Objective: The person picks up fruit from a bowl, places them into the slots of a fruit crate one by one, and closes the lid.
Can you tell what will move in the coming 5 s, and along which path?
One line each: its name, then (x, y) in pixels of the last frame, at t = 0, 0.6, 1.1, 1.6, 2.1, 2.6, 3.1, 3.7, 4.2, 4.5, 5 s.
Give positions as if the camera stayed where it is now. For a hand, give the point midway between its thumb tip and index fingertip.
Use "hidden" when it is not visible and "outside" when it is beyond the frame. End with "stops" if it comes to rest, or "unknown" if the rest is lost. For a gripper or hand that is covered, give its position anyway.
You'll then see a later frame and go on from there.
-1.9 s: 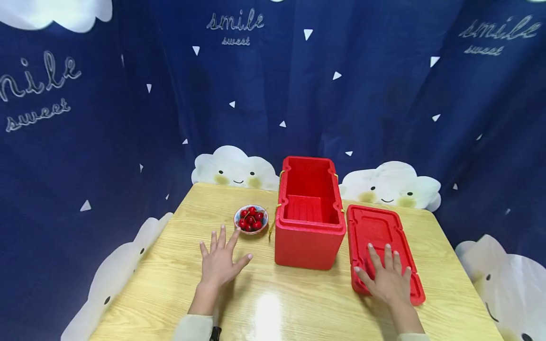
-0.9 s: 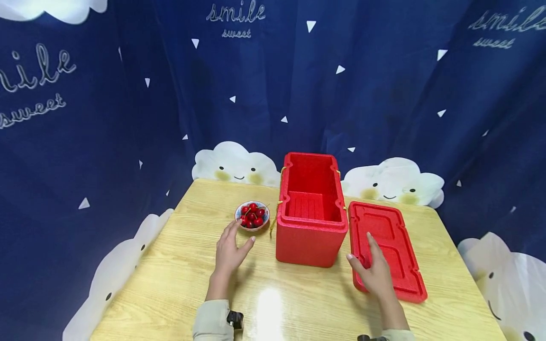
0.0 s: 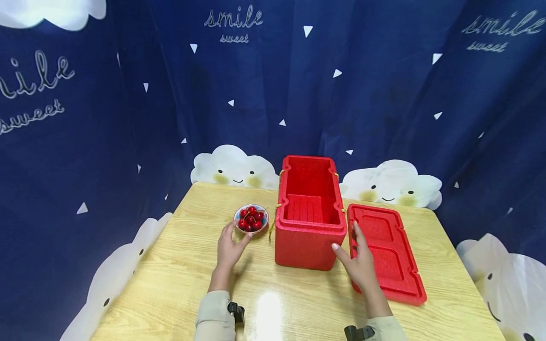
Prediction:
red cherry: (242, 224) (242, 224) (242, 224) (242, 224) (242, 222) (242, 221) (247, 217) (251, 211) (256, 207) (260, 203) (268, 200)
left hand: (247, 226) (247, 224) (247, 222) (247, 221) (246, 221) (247, 220) (252, 215) (257, 211) (261, 207) (264, 204) (272, 201)
right hand: (346, 232) (340, 219) (337, 213) (333, 215) stops

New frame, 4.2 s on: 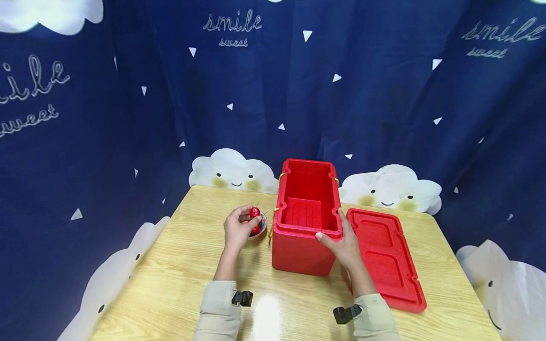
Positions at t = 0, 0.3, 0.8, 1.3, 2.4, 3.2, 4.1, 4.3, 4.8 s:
red cherry: (254, 212) (258, 208) (265, 205) (275, 199) (294, 199) (296, 203) (295, 210) stops
left hand: (259, 212) (263, 208) (271, 206) (281, 199) (300, 199) (302, 205) (305, 202) (300, 202) (286, 197)

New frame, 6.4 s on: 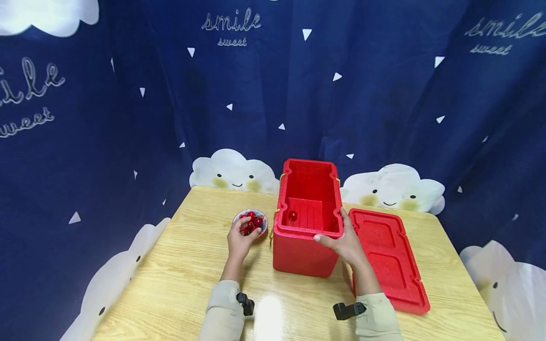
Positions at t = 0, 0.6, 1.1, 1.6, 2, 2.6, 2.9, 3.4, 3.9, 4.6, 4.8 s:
dark red cherry: (248, 226) (248, 226) (250, 223) (250, 222) (252, 223) (248, 230) (244, 229) (247, 221) (252, 210) (262, 197) (267, 197)
left hand: (258, 224) (260, 222) (262, 223) (261, 221) (262, 221) (259, 225) (255, 225) (254, 219) (255, 210) (267, 197) (271, 197)

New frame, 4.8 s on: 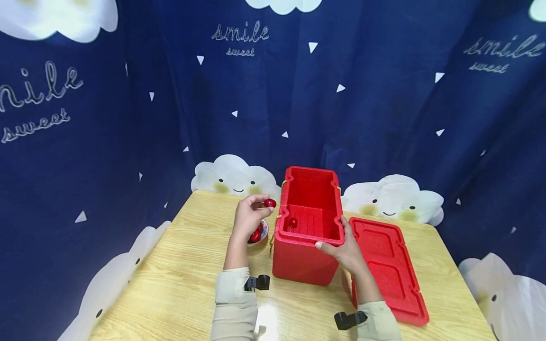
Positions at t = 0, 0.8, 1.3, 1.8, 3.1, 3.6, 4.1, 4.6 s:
dark red cherry: (270, 203) (285, 209) (288, 209) (293, 209) (308, 210) hidden hidden hidden
left hand: (273, 203) (288, 209) (292, 209) (297, 208) (312, 208) (313, 206) (299, 206) (288, 207)

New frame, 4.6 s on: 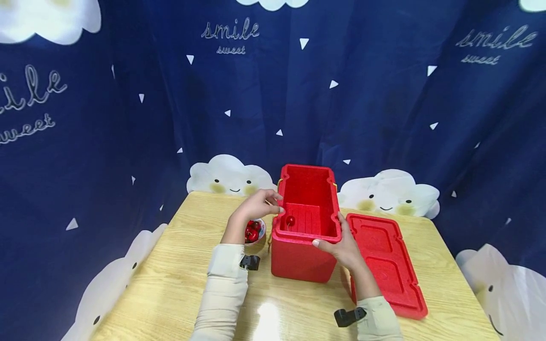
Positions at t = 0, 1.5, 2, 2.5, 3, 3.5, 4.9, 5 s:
left hand: (284, 206) (257, 231) (253, 233) (255, 236) (256, 236) (258, 236) (254, 227) (255, 226)

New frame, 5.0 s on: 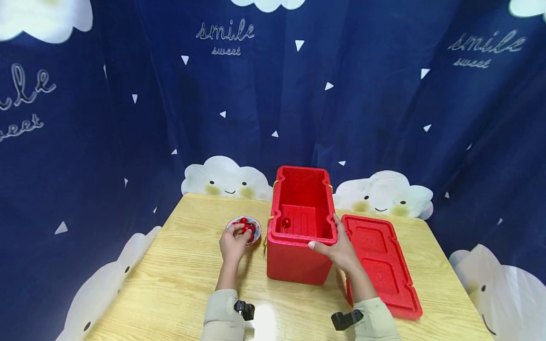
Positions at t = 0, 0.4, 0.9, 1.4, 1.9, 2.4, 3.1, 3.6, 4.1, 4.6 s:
red cherry: (247, 229) (250, 225) (252, 220) (261, 211) (268, 200) (277, 206) hidden hidden hidden hidden
left hand: (250, 228) (252, 223) (254, 219) (263, 210) (270, 202) (278, 203) (288, 207) (276, 208) (257, 221) (251, 227)

